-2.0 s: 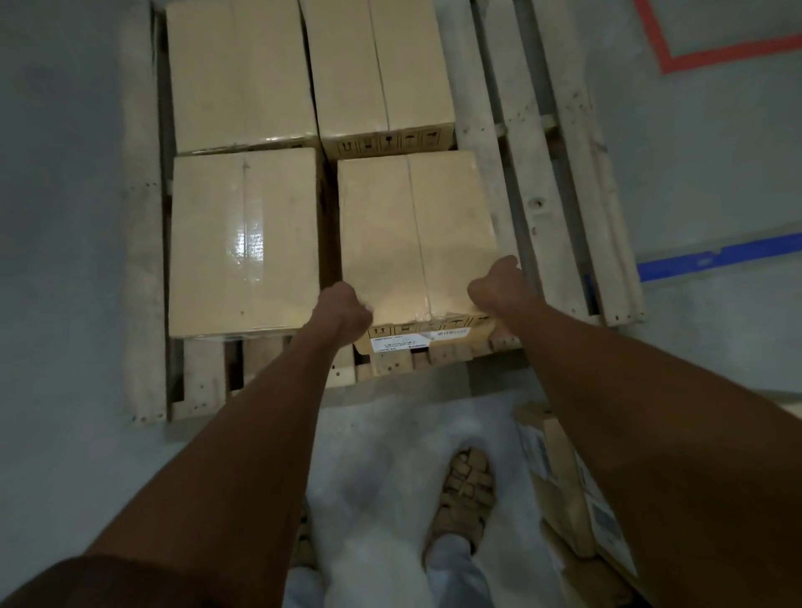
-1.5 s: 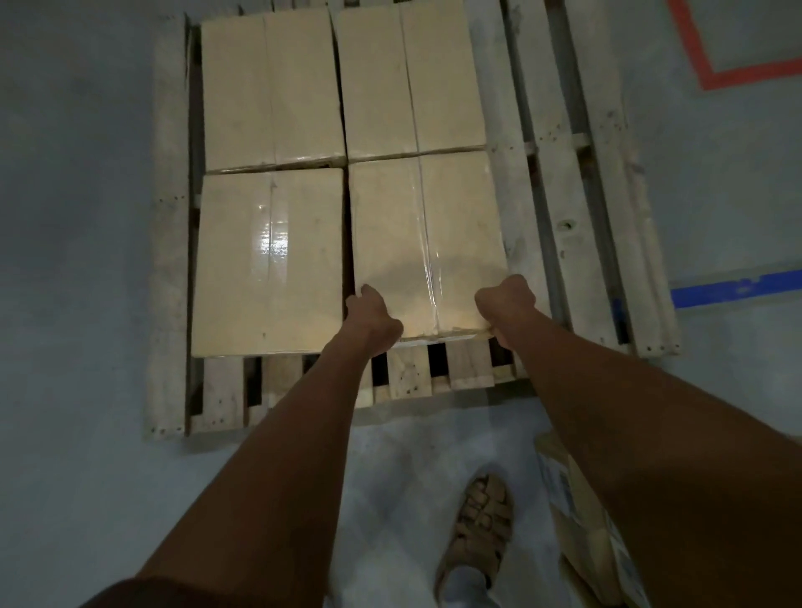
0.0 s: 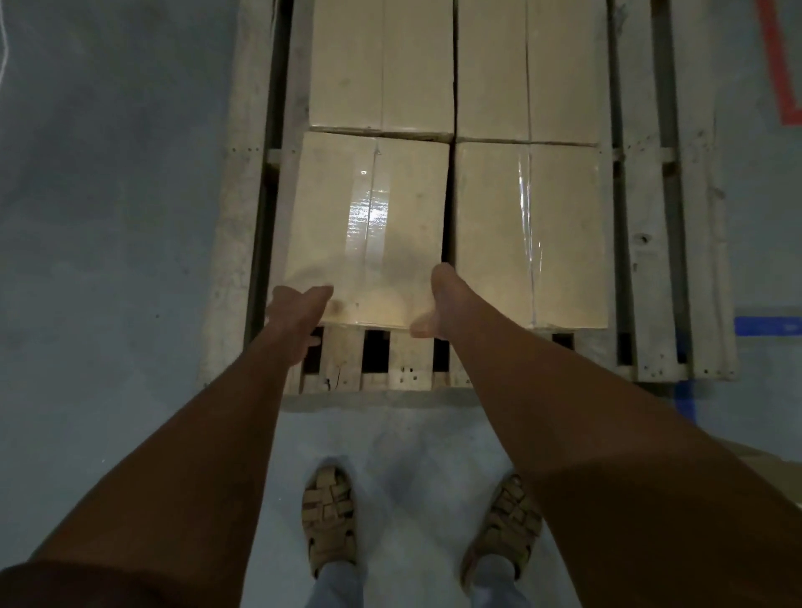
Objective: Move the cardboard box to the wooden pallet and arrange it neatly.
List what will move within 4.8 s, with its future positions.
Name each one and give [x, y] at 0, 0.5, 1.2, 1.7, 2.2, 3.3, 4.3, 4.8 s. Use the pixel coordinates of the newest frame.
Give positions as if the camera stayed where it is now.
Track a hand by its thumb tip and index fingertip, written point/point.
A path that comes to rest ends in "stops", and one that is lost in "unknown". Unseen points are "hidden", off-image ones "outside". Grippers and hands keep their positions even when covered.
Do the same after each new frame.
PICO cardboard box with barcode labels: [767, 474] [767, 474] [767, 474] [767, 474] outside outside hidden [260, 149]
left hand: [332, 292]/[298, 295] [346, 290]/[314, 295] [387, 300]/[333, 282] [534, 381]/[511, 363] outside/[774, 521] outside unknown

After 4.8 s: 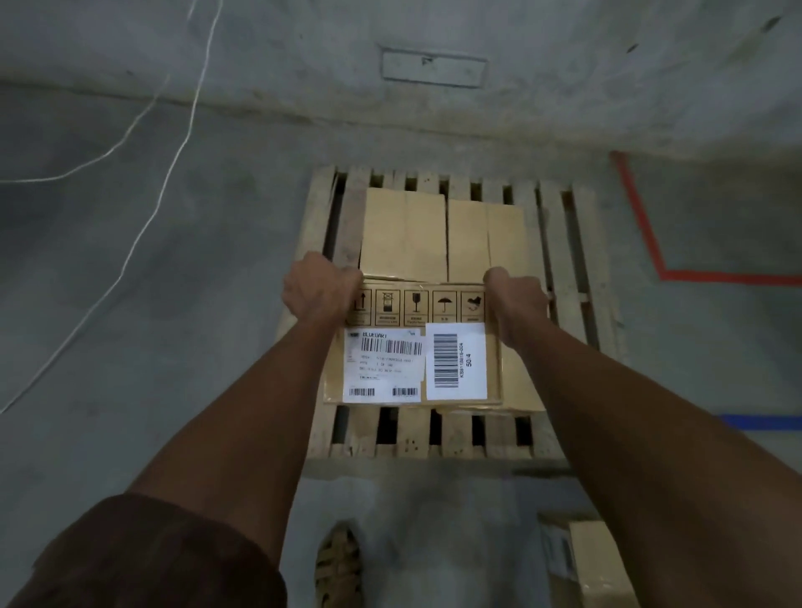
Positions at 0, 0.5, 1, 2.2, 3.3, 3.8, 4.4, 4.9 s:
PICO cardboard box with barcode labels: [420, 338] [425, 341] [420, 335] [430, 273] [429, 386] [435, 355] [442, 321] [395, 314]
left hand: [348, 267]/[331, 280] [367, 267]/[345, 291] [368, 258]/[345, 281] [312, 268]/[359, 285] [376, 294]/[361, 291] unknown
right hand: [493, 273]/[488, 293] [486, 296]/[481, 305] [486, 286]/[483, 297] [549, 289]/[490, 307] [454, 317]/[462, 336] unknown

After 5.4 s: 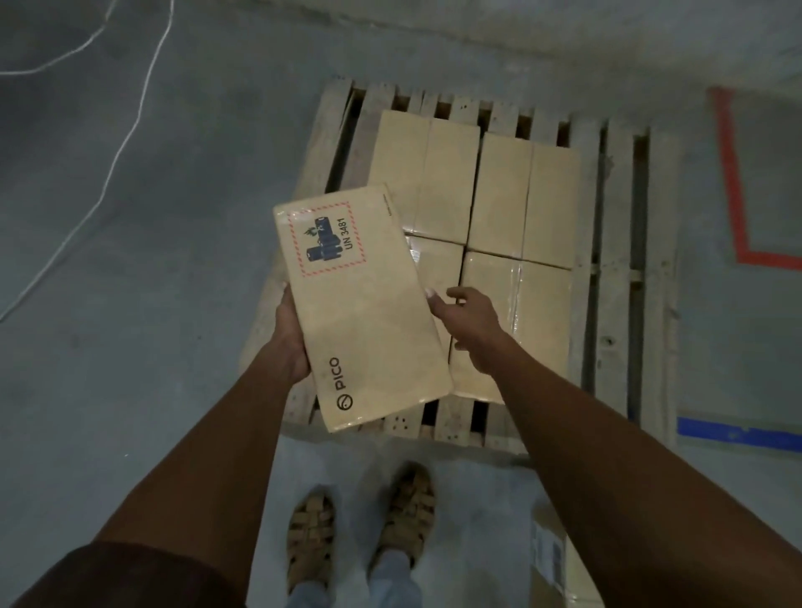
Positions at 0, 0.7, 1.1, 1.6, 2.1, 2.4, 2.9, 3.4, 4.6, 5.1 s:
PICO cardboard box with barcode labels: [363, 307] [433, 286] [451, 263] [417, 293] [407, 288] [405, 288] [407, 288] [406, 288] [436, 255] [424, 232]
left hand: [298, 278]/[342, 284] [391, 290]/[374, 325] [403, 212]/[375, 226] [363, 295]/[350, 311] [353, 303]/[328, 294] [346, 305]/[321, 295] [356, 306]/[313, 287] [357, 306]/[316, 292] [446, 252]/[408, 200] [366, 284]/[419, 230]
right hand: [423, 289]/[447, 293] [514, 239]/[497, 278] [512, 240]/[499, 270] [452, 334]/[472, 313] [444, 328]/[479, 302] [445, 334]/[489, 305] [453, 325]/[484, 306] [458, 321]/[488, 307] [481, 247]/[542, 269] [487, 281]/[543, 271]

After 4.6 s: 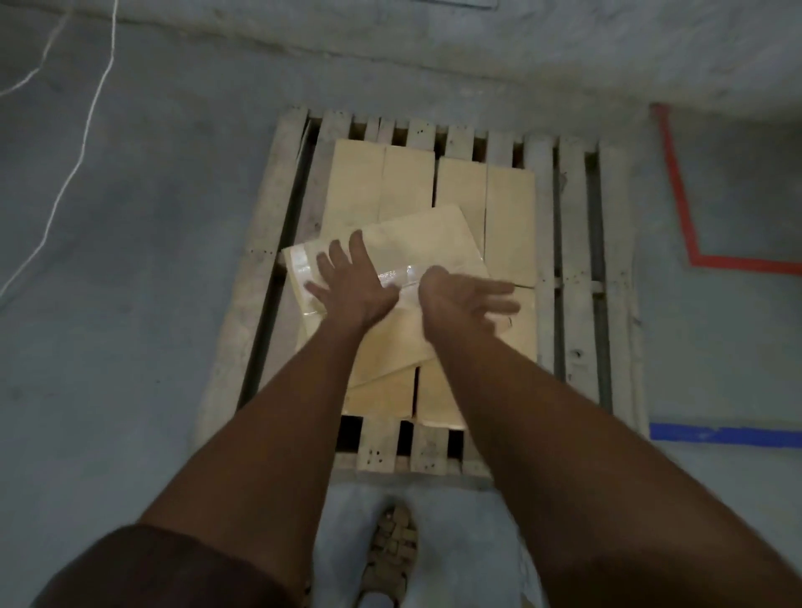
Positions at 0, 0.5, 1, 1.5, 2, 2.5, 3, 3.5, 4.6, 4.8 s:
PICO cardboard box with barcode labels: [391, 288] [379, 264] [365, 256] [374, 289] [394, 317] [399, 194] [374, 240] [386, 165] stops
left hand: [401, 285]/[359, 234] [322, 321]/[371, 264] [328, 316]/[270, 313] [302, 299]/[290, 298] [281, 220]/[310, 249] [217, 171]/[255, 214] [302, 205]/[304, 221] [330, 144]/[331, 159] [329, 154]/[325, 165] [326, 156]/[317, 165]
right hand: [435, 278]/[498, 295] [447, 308]/[502, 294] [409, 235]/[447, 202] [409, 253]/[461, 248] [513, 218]/[477, 265] [577, 200]/[505, 223] [437, 214]/[437, 233] [428, 171]/[447, 164] [434, 201]/[448, 179] [430, 212]/[448, 192]

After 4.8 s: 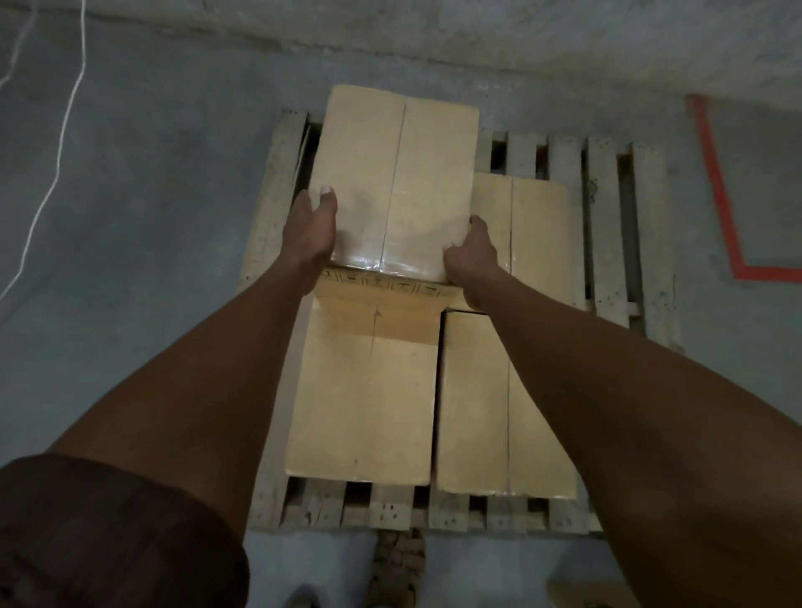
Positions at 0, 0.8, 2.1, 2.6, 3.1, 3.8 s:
cardboard box with crooked white label: hidden hidden outside outside outside [452, 600]
left hand: [325, 187]/[314, 193] [447, 390]/[429, 369] outside outside outside [353, 430]/[328, 445]
right hand: [451, 248]/[472, 222] [456, 386]/[472, 388] outside outside outside [732, 546]/[692, 516]

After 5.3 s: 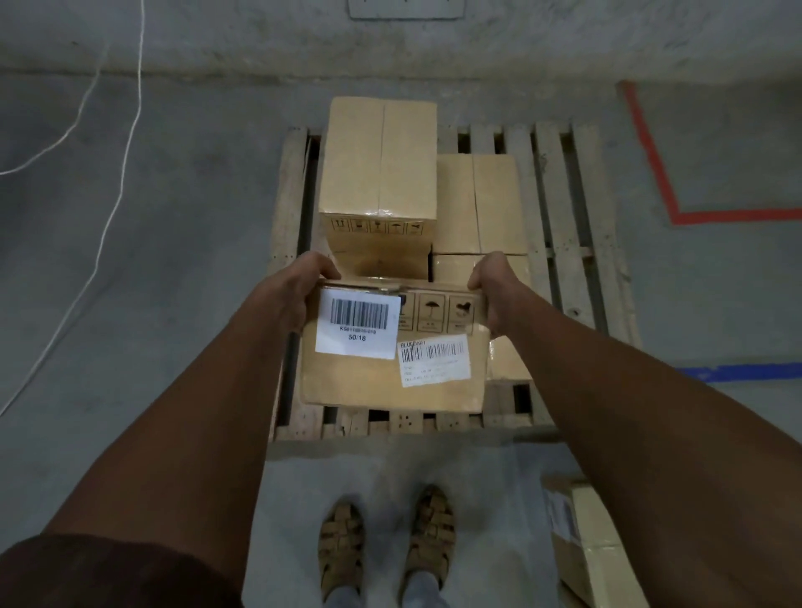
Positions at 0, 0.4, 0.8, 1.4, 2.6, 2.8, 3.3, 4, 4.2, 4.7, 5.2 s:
cardboard box with crooked white label: [396, 345] [403, 317] [395, 336] [396, 335] [402, 342] [391, 349] [384, 333] [380, 299] [381, 298] [380, 300] [379, 313]
left hand: [336, 280]/[340, 288] [329, 340]/[335, 330] [354, 332]/[316, 331] [363, 292]/[339, 303] [288, 304]/[325, 320] [329, 299]/[342, 308] [331, 307]/[321, 325] [317, 272]/[323, 289] [316, 272]/[325, 289] [322, 288]/[318, 299] [315, 346]/[305, 362]
right hand: [475, 285]/[473, 288] [473, 276]/[469, 313] [438, 328]/[475, 350] [436, 293]/[460, 316] [498, 287]/[470, 304] [438, 301]/[443, 306] [412, 334]/[438, 332] [416, 296]/[425, 290] [415, 296]/[425, 291] [428, 312]/[451, 305] [435, 366]/[451, 370]

